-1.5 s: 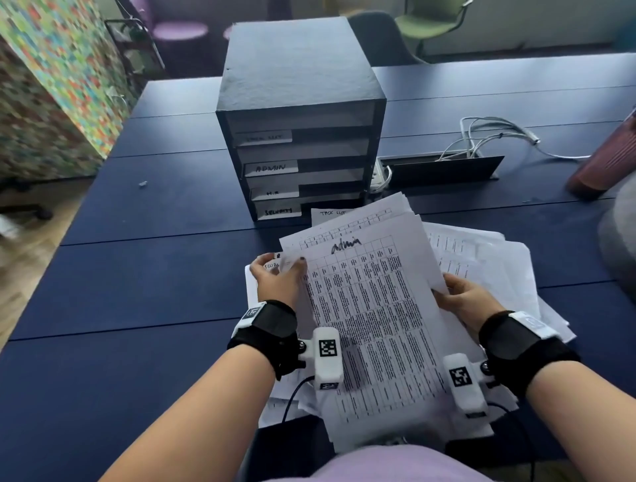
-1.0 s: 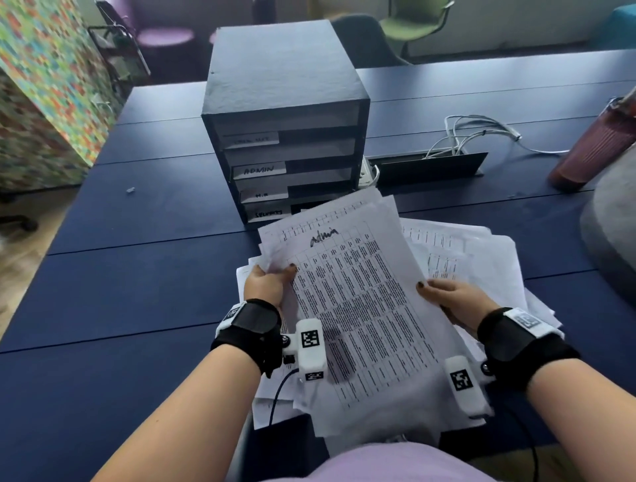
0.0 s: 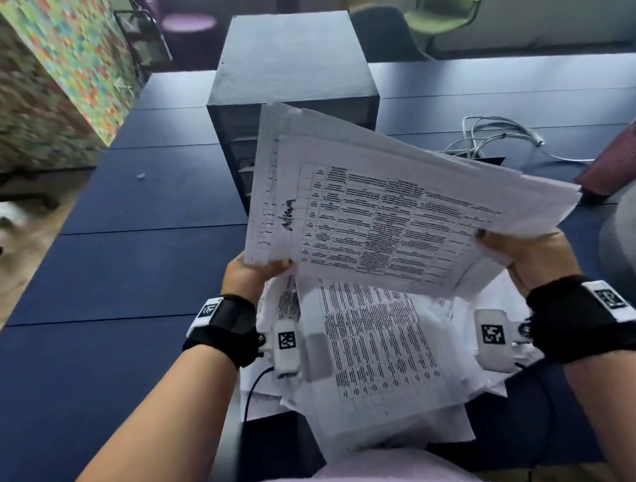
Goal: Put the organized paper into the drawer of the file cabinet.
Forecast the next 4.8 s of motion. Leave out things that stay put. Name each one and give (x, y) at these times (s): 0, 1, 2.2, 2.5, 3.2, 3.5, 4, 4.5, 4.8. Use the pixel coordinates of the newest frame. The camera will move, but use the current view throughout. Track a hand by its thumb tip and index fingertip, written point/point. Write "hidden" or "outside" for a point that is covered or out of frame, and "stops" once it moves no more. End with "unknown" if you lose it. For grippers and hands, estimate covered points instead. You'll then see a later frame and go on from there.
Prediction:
stack of printed papers marked Admin: (397, 211) (399, 272) (385, 249) (386, 254) (379, 245) (382, 245) (376, 251) (373, 244) (375, 241)
left hand: (290, 265)/(282, 248) (301, 249)/(314, 245) (314, 271)/(307, 250) (309, 263)/(297, 242) (295, 243)/(292, 223) (294, 243)/(284, 222) (293, 249)/(286, 234) (296, 262)/(293, 249) (286, 260)/(285, 243)
right hand: (476, 235)/(485, 220) (484, 239)/(481, 255) (458, 271)/(473, 252) (480, 278)/(473, 260) (450, 276)/(461, 251) (466, 260)/(479, 245) (459, 268)/(463, 262) (450, 254)/(456, 253) (455, 251)/(461, 239)

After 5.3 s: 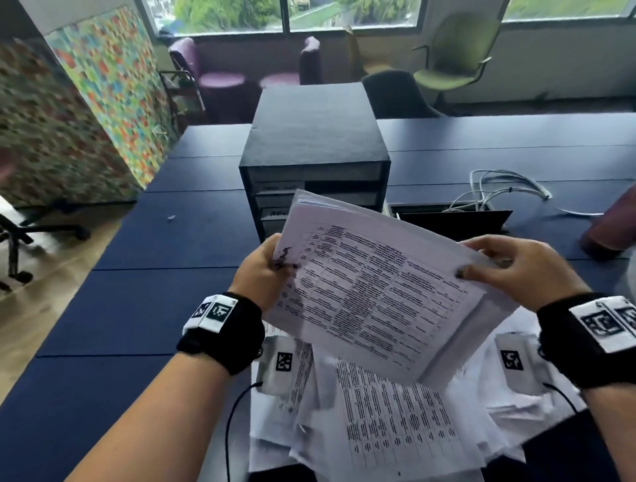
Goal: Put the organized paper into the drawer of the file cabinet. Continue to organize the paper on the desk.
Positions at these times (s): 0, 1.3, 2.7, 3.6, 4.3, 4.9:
stack of printed papers marked Admin: (383, 290) (325, 254) (314, 207) (319, 202) stops
sheaf of printed papers headed TASK LIST: (393, 412) (393, 412) (393, 412) (393, 412) (394, 395) (409, 420)
left hand: (291, 270)/(306, 246) (278, 268)/(284, 268) (283, 230)/(286, 217) (295, 231)/(293, 207) (316, 321)/(320, 319) (319, 325)/(310, 316)
right hand: (453, 272)/(453, 249) (367, 244)/(365, 242) (350, 219)/(346, 210) (336, 236)/(339, 208) (400, 340)/(400, 311) (411, 341)/(410, 332)

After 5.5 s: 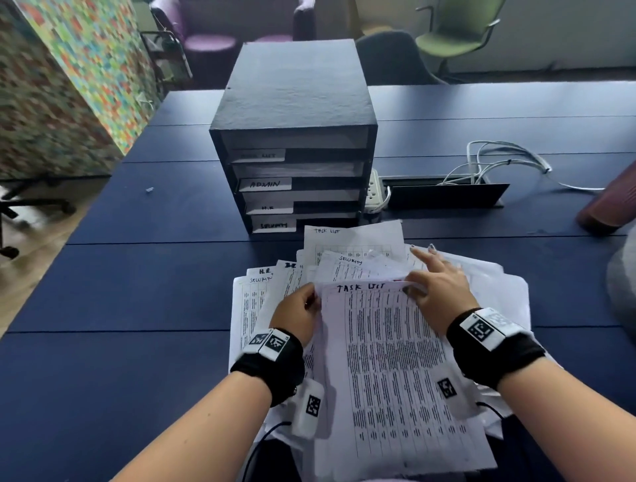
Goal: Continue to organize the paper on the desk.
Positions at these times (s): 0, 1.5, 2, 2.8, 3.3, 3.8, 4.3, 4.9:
sheaf of printed papers headed TASK LIST: (393, 370) (390, 378) (395, 378) (396, 360) (399, 376) (399, 358) (390, 368) (389, 366)
left hand: (318, 296)/(329, 292) (301, 299)/(299, 288) (335, 310)/(345, 301) (337, 308)/(351, 306) (329, 304)/(340, 301) (328, 327)/(327, 330) (324, 317)/(315, 299) (336, 320)/(348, 309)
right hand: (403, 289)/(402, 290) (406, 313)/(400, 310) (398, 309)/(394, 308) (413, 297)/(410, 294) (421, 326)/(416, 321) (430, 292)/(429, 291) (410, 307)/(409, 301) (409, 301)/(407, 296)

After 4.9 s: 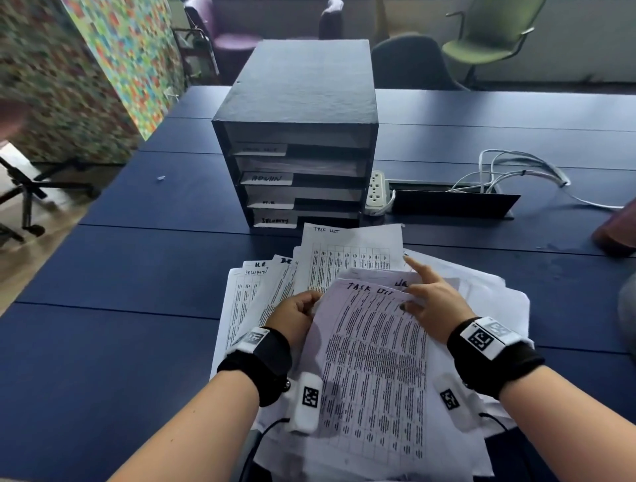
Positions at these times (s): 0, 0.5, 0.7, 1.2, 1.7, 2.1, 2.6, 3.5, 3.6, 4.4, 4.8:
sheaf of printed papers headed TASK LIST: (370, 370) (365, 370) (372, 374) (368, 372) (365, 374) (372, 373) (385, 325) (381, 355) (380, 361) (393, 358) (382, 369)
printed sheets with small Task List heading: (352, 250) (353, 251) (364, 249) (381, 257) (307, 163) (315, 177) hidden hidden hidden hidden hidden
left hand: (323, 319)/(336, 308) (303, 290)/(299, 281) (313, 297)/(321, 289) (306, 292)/(320, 288) (239, 194)/(251, 189) (240, 196)/(250, 190) (312, 301)/(330, 296) (320, 333)/(332, 322) (315, 327)/(331, 323) (319, 311)/(315, 282) (307, 325)/(330, 315)
right hand: (399, 306)/(399, 301) (396, 313)/(396, 310) (397, 313)/(395, 309) (399, 313)/(397, 304) (397, 318)/(390, 313) (424, 317)/(419, 303) (450, 261)/(459, 215) (415, 287)/(409, 282) (416, 293)/(402, 289) (424, 280)/(421, 278) (400, 296)/(393, 291)

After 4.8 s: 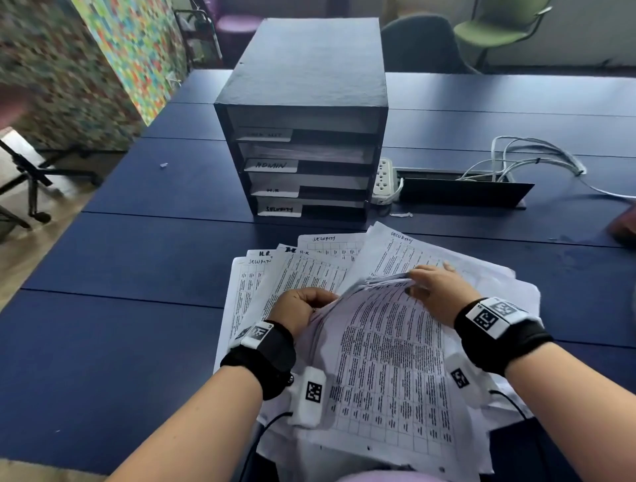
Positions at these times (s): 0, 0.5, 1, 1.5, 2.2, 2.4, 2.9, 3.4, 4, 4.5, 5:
sheaf of printed papers headed TASK LIST: (388, 360) (383, 365) (395, 366) (387, 366) (384, 355) (390, 342) (383, 358) (378, 361) (382, 362) (386, 356) (382, 362)
printed sheet marked Security: (409, 254) (409, 254) (409, 254) (406, 259) (364, 252) hidden hidden hidden hidden hidden hidden
printed sheet marked H.R. with a scribble: (296, 278) (296, 278) (296, 278) (296, 278) (296, 278) (296, 278) (296, 278) (298, 292) (323, 266) (326, 271) (326, 276)
left hand: (312, 315)/(336, 305) (277, 288)/(264, 275) (336, 295)/(336, 285) (323, 313)/(322, 316) (300, 308)/(322, 286) (298, 319)/(315, 320) (309, 329)/(328, 320) (287, 294)/(275, 279) (302, 268)/(306, 255) (317, 314)/(321, 298) (329, 288)/(326, 305)
right hand: (407, 287)/(400, 282) (412, 302)/(402, 298) (421, 301)/(413, 295) (425, 311)/(418, 307) (412, 279)/(408, 268) (421, 265)/(421, 255) (408, 285)/(407, 278) (402, 291)/(402, 288) (409, 291)/(406, 287) (407, 289)/(405, 285) (400, 290)/(394, 286)

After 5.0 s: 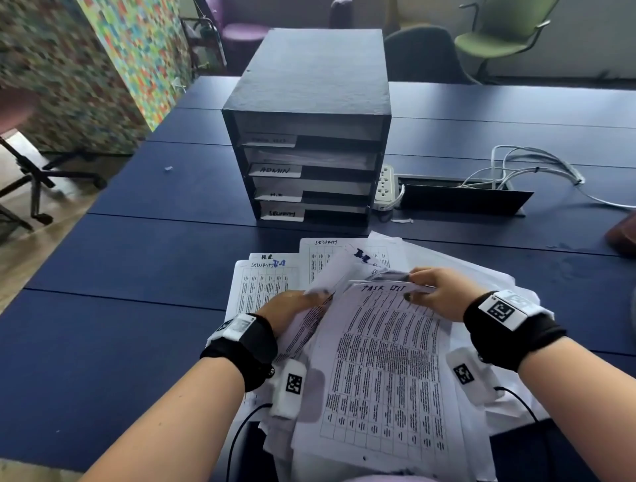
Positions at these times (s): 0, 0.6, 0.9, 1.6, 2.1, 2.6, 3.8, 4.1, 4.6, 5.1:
sheaf of printed papers headed TASK LIST: (383, 366) (378, 369) (383, 367) (384, 361) (386, 366) (388, 367) (387, 367) (393, 359) (394, 360) (409, 359)
printed sheet marked H.R. with a scribble: (330, 278) (327, 281) (344, 271) hidden hidden hidden hidden hidden hidden hidden
blank white sheets: hidden hidden hidden (336, 278) (354, 272) (357, 279) (346, 265) (337, 259) (364, 210) (383, 241)
left hand: (331, 291)/(327, 309) (301, 294)/(298, 280) (318, 302)/(327, 288) (312, 315)/(336, 315) (343, 301)/(332, 291) (345, 317)/(335, 288) (327, 305)/(326, 303) (319, 295)/(315, 302) (286, 213)/(289, 215) (288, 212)/(288, 212)
right hand: (400, 295)/(395, 291) (400, 303)/(393, 297) (399, 296)/(402, 298) (411, 296)/(413, 290) (411, 307)/(414, 304) (415, 303)/(417, 300) (412, 295)/(412, 289) (411, 282)/(411, 279) (415, 284)/(416, 276) (454, 303)/(456, 292)

